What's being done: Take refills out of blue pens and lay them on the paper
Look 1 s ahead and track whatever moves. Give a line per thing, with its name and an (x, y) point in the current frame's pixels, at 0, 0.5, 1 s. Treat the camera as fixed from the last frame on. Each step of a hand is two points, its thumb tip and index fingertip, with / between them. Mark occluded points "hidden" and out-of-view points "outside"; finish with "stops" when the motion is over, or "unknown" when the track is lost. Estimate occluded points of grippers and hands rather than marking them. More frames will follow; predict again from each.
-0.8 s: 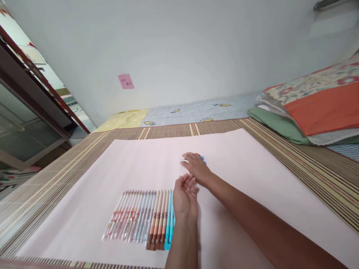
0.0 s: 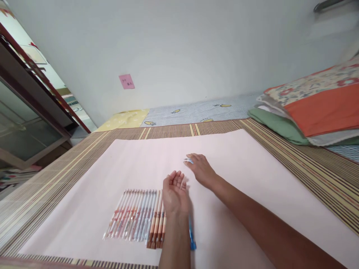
left hand: (169, 175)/(175, 173) (158, 175)/(163, 172) (146, 177)/(150, 174)
right hand: (192, 165)/(185, 162) (194, 166)/(188, 163) (196, 203)/(193, 201)

